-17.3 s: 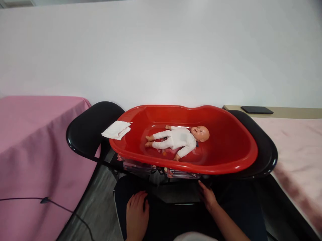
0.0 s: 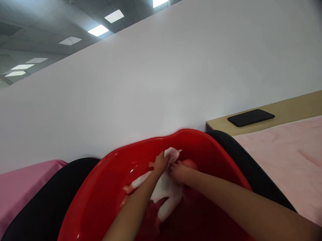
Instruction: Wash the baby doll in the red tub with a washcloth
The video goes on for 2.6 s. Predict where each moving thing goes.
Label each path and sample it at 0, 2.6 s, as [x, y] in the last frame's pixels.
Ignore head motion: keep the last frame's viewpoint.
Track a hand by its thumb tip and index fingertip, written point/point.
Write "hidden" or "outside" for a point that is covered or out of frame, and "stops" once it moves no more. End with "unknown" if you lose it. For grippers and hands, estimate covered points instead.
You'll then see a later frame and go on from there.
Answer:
white washcloth: [172, 155] [197, 158]
right hand: [176, 183]/[168, 176] [195, 155]/[196, 152]

